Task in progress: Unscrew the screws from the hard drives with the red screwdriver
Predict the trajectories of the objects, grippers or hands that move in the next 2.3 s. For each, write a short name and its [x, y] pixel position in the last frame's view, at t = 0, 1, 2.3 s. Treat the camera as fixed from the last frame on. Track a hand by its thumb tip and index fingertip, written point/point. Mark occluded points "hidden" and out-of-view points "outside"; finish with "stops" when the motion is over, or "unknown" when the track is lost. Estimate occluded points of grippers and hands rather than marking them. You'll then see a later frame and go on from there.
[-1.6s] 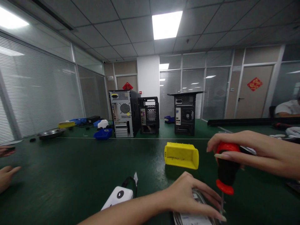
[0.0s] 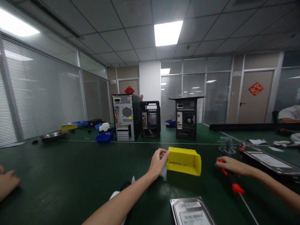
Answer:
left hand: [168, 150]/[167, 148] [170, 156]/[169, 152] [171, 157]/[170, 154]

